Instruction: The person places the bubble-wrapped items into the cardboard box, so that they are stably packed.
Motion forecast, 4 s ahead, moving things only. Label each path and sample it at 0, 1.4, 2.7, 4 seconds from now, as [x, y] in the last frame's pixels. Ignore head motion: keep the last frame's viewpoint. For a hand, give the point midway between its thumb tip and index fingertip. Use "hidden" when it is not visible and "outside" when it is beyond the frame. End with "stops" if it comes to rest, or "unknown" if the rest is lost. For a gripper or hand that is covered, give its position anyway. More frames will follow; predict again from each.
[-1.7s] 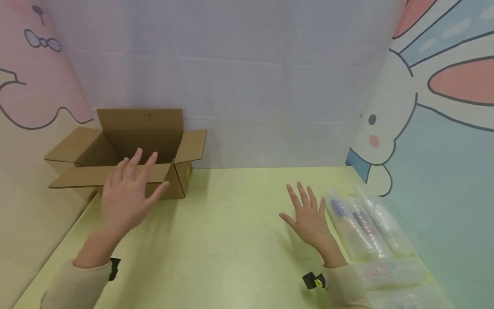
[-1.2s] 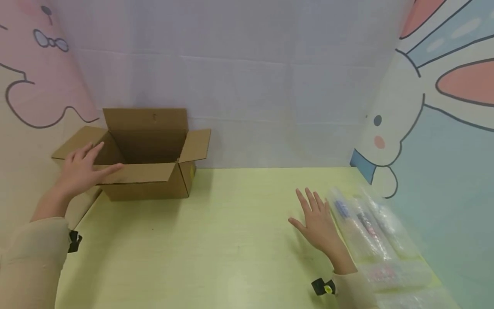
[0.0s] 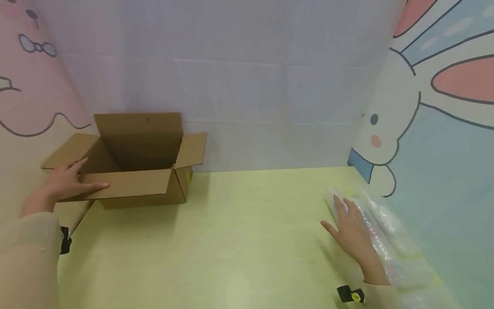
open cardboard box: [139, 163] [159, 163] [177, 164] [232, 184]
left hand: [92, 170] [116, 176] [134, 174] [188, 199]
right hand: [327, 209] [335, 216] [334, 218] [335, 223]

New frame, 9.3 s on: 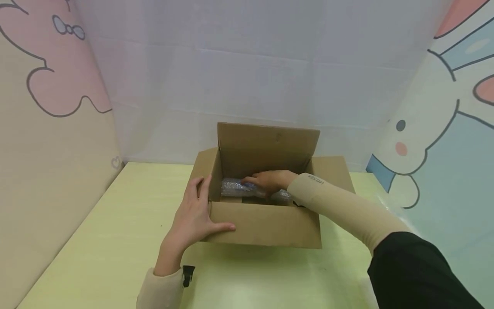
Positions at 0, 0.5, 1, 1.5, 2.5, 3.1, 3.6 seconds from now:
bubble-wrapped white item: hidden hidden [416, 241] [416, 241] [408, 230] [412, 219] [423, 179]
right hand: [252, 192] [253, 183] [283, 163] [352, 163] [403, 222] [411, 213] [421, 177]

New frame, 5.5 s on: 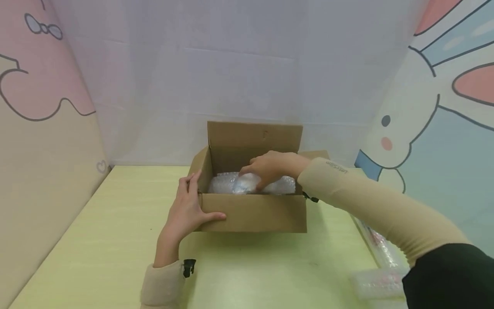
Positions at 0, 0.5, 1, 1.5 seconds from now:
right hand: [245, 185] [241, 195] [241, 197] [240, 201]

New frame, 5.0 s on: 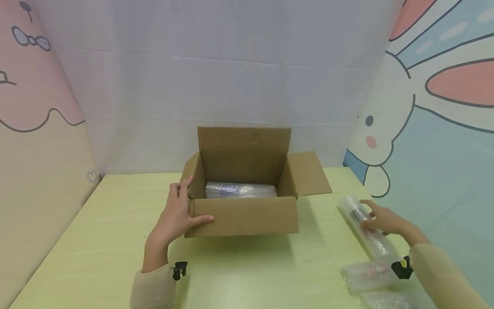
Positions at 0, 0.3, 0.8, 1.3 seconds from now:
bubble-wrapped black and red item: [367, 227] [371, 213] [377, 176] [343, 152]
right hand: [359, 212] [364, 200] [369, 166] [332, 149]

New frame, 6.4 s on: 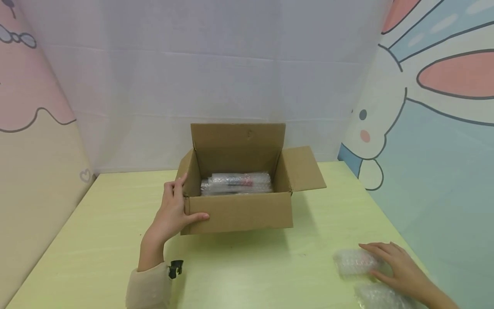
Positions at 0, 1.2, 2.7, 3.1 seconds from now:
bubble-wrapped pink item: [370, 261] [357, 232] [367, 176] [327, 160]
bubble-wrapped pale grey item: [389, 296] [385, 285] [393, 285] [393, 285]
right hand: [362, 259] [348, 232] [362, 178] [322, 162]

